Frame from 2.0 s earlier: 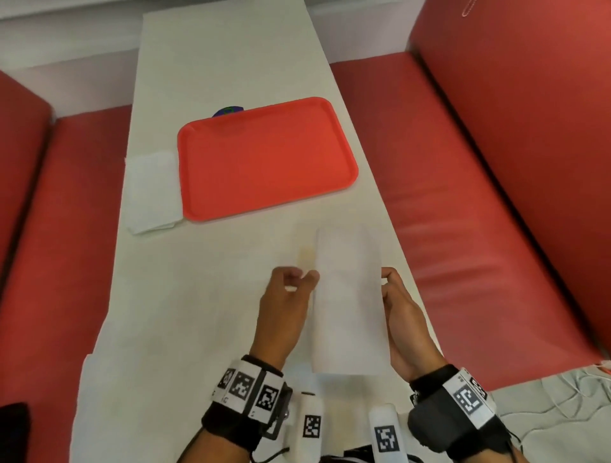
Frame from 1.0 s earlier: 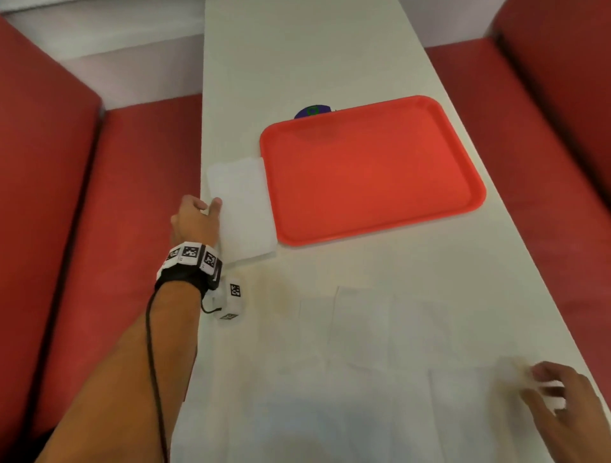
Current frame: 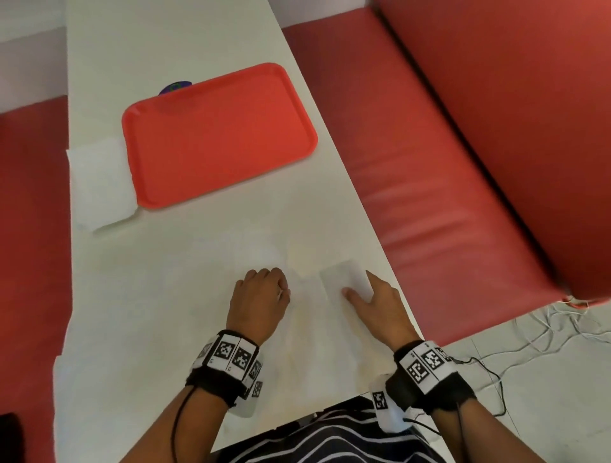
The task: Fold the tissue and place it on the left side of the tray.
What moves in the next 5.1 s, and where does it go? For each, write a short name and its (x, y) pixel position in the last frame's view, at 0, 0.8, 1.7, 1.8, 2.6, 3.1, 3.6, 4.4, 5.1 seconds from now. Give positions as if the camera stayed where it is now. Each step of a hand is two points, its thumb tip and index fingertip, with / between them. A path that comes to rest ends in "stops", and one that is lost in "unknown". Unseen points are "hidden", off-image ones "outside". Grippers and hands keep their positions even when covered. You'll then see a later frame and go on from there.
white paper tissue: (336, 329) (363, 294) (144, 203) (110, 179) (99, 184) (99, 184) (99, 184) (99, 184) hidden
white paper tissue: hidden hidden hidden hidden (256, 342) (256, 342) (247, 333) (205, 276) (87, 174)
left hand: (286, 289)/(283, 289) (313, 254)/(304, 259) (102, 193)/(106, 203) (69, 171)/(75, 181) (128, 255)/(129, 253) (214, 315)/(201, 289) (195, 303)/(194, 299) (168, 264)/(175, 279) (61, 157)/(68, 166)
right hand: (343, 285)/(352, 275) (389, 239)/(380, 223) (232, 234)/(234, 229) (254, 249)/(251, 243) (290, 304)/(298, 277) (273, 318)/(272, 297) (260, 280)/(260, 284) (217, 230)/(211, 241) (161, 307)/(165, 324)

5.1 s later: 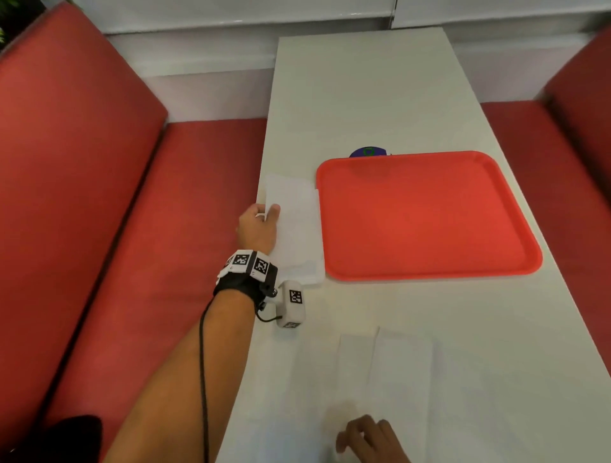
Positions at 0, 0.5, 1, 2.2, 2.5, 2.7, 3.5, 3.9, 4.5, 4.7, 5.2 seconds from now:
white paper tissue: hidden hidden outside (408, 447) (433, 448) (397, 429) (298, 237) stops
left hand: (273, 204)/(270, 212) (255, 217)/(244, 238) outside/(216, 456) (340, 415)/(327, 434) (448, 429)/(421, 424) (354, 375)/(350, 377) (280, 217)/(272, 223) (328, 326)/(333, 326) (342, 439)/(341, 402) (359, 448)/(361, 421) (363, 431)/(360, 386)
right hand: (354, 426)/(351, 449) outside/(346, 452) outside (426, 421)/(408, 398) (443, 403)/(393, 403) (404, 414)/(384, 381) (444, 449)/(444, 433) outside/(471, 433) outside outside/(432, 453) (445, 443)/(449, 440)

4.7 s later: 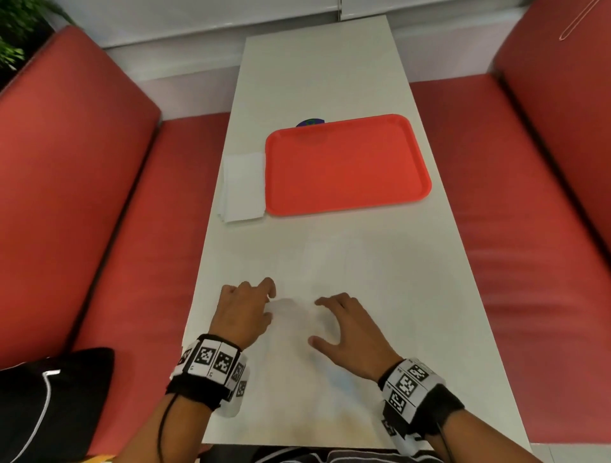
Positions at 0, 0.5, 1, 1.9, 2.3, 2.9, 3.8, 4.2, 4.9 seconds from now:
white paper tissue: (296, 353) (296, 329) (311, 325) (343, 282) (284, 246) (246, 188) stops
white paper tissue: hidden hidden hidden hidden hidden hidden (315, 324) (304, 314) (352, 261)
left hand: (270, 307)/(272, 290) (276, 300)/(276, 273) (281, 309)/(273, 279) (334, 245)/(340, 248) (267, 228)/(266, 243) (225, 175)/(225, 186) (288, 280)/(294, 247) (283, 276)/(283, 265) (356, 232)/(352, 236)
right hand: (310, 340)/(315, 303) (330, 303)/(334, 302) (342, 293)/(346, 300) (364, 248)/(346, 232) (327, 227)/(307, 236) (357, 284)/(350, 277) (340, 297)/(348, 273) (330, 283)/(332, 283) (371, 227)/(371, 230)

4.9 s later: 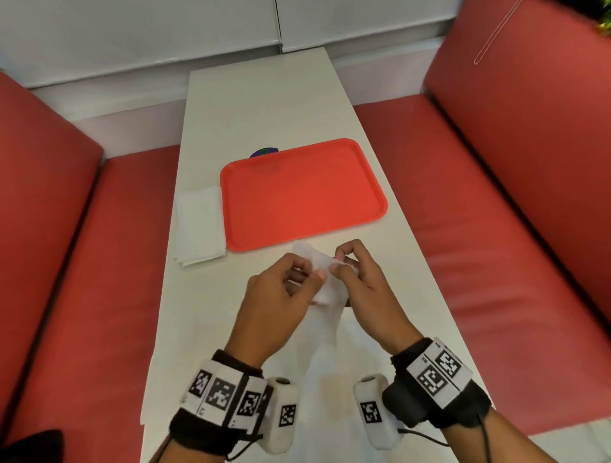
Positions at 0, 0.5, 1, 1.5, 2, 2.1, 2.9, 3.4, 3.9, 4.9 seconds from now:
white paper tissue: (320, 301) (334, 307) (231, 263) (204, 226) stops
white paper tissue: hidden hidden hidden (306, 315) (306, 315) (306, 315) (316, 312) (344, 283) (361, 290) (301, 289)
left hand: (320, 270)/(317, 275) (304, 293)/(304, 304) (212, 239)/(211, 244) (182, 217)/(180, 222) (272, 307)/(276, 298) (287, 327)/(292, 306) (280, 301)/(265, 279) (297, 292)/(282, 263) (324, 275)/(321, 274) (278, 284)/(277, 295)
right hand: (335, 262)/(335, 265) (366, 250)/(359, 261) (309, 275)/(311, 276) (346, 314)/(350, 308) (318, 305)/(330, 287) (336, 291)/(348, 275) (343, 266)/(346, 268) (354, 255)/(343, 242) (403, 255)/(400, 234) (315, 275)/(329, 233)

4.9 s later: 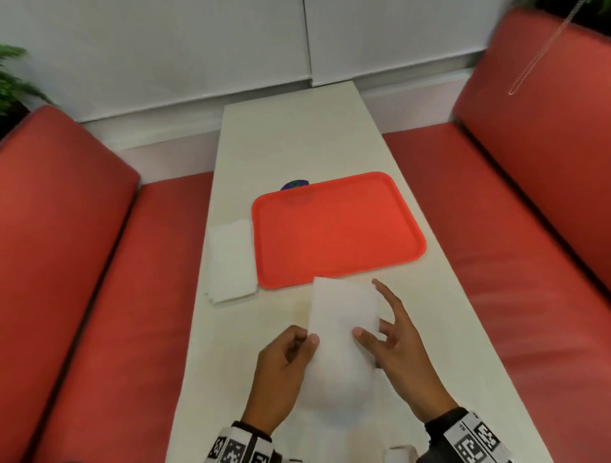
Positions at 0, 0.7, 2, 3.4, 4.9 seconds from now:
white paper tissue: (341, 344) (235, 261) (234, 263) (234, 263) hidden
white paper tissue: hidden hidden (367, 445) (356, 355) (230, 262)
left hand: (317, 337)/(316, 350) (212, 252)/(205, 259) (330, 410)/(330, 385) (335, 350)/(332, 361) (310, 385)/(303, 372)
right hand: (358, 331)/(373, 285) (390, 387)/(390, 355) (383, 384)/(379, 385) (378, 324)/(361, 309) (365, 369)/(378, 340)

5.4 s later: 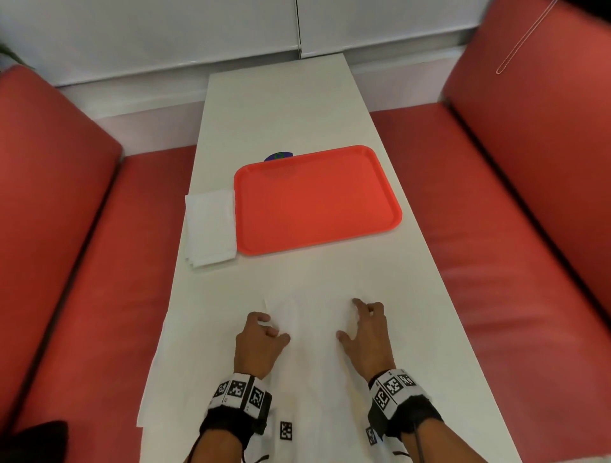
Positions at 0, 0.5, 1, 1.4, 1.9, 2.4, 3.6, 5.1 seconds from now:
white paper tissue: (315, 348) (313, 347) (317, 337) (330, 331) (297, 299) (213, 225) stops
white paper tissue: hidden hidden hidden hidden hidden (356, 337) (391, 311) (247, 264)
left hand: (285, 334)/(270, 321) (281, 312)/(274, 317) (271, 305)/(262, 315) (311, 298)/(297, 310) (273, 278)/(273, 284) (190, 213)/(191, 221) (363, 292)/(366, 305) (220, 240)/(221, 248)
right hand: (340, 330)/(355, 299) (343, 332)/(344, 309) (346, 328)/(350, 299) (337, 312)/(323, 299) (306, 279)/(304, 266) (369, 316)/(399, 323) (421, 303)/(428, 273) (304, 312)/(293, 297)

